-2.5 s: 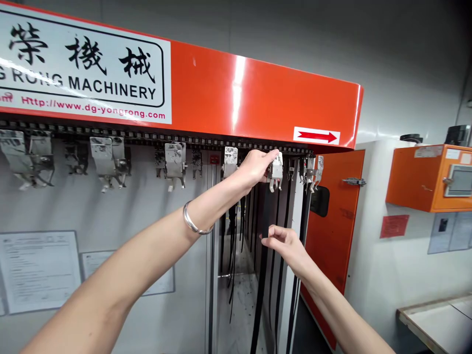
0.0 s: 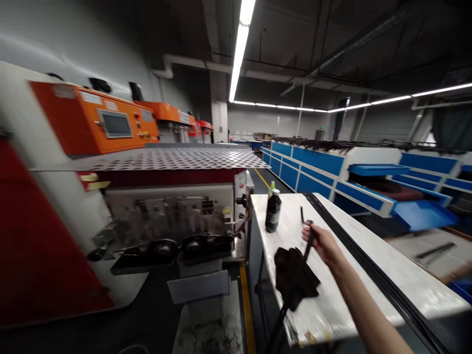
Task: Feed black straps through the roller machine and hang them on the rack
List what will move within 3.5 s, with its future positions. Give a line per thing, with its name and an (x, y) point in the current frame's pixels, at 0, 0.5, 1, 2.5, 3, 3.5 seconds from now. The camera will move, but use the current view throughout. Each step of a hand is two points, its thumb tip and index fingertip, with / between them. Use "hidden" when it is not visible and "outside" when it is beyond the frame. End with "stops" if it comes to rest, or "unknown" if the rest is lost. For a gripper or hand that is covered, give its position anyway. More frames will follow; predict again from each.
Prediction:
black strap: (294, 285) (237, 266) (145, 236) (129, 167) (152, 175) (172, 203)

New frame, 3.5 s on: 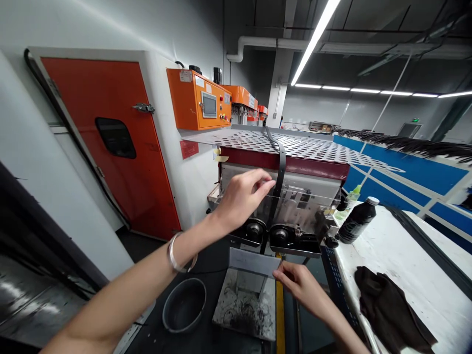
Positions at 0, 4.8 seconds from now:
black strap: (280, 182) (218, 308)
right hand: (275, 271)/(281, 283) (210, 344)/(218, 342)

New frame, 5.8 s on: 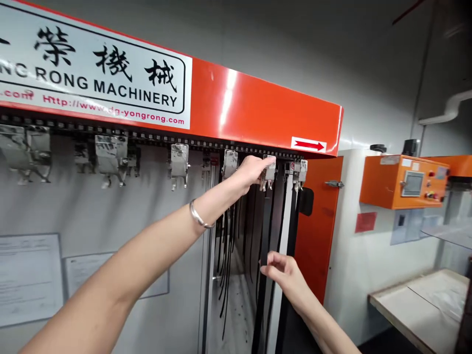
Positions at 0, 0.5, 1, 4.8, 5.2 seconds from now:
black strap: (264, 261) (263, 246) (261, 245) hidden hidden
left hand: (277, 158)/(276, 171) (276, 158)/(276, 173) (271, 188)/(265, 189) unknown
right hand: (263, 266)/(273, 272) (260, 243)/(267, 247) (259, 240)/(266, 243) unknown

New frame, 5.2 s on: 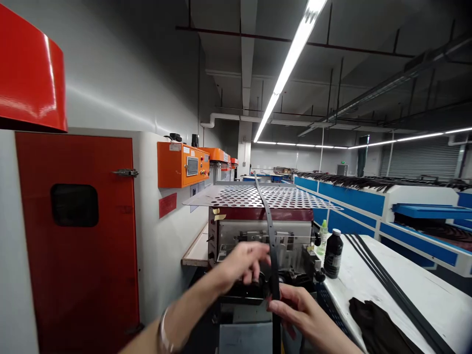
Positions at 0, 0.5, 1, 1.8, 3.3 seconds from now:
black strap: (274, 256) (280, 173) (269, 193) (275, 215) (273, 236)
left hand: (272, 250)/(273, 262) (284, 151)/(282, 148) (273, 181)/(273, 179) (277, 206)/(275, 206) outside
right hand: (269, 302)/(270, 314) (273, 203)/(277, 208) (265, 214)/(270, 219) (283, 237)/(282, 235) outside

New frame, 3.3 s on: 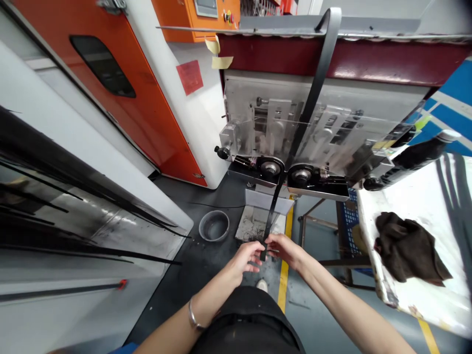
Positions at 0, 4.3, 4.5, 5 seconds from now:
left hand: (263, 247)/(266, 252) outside unknown

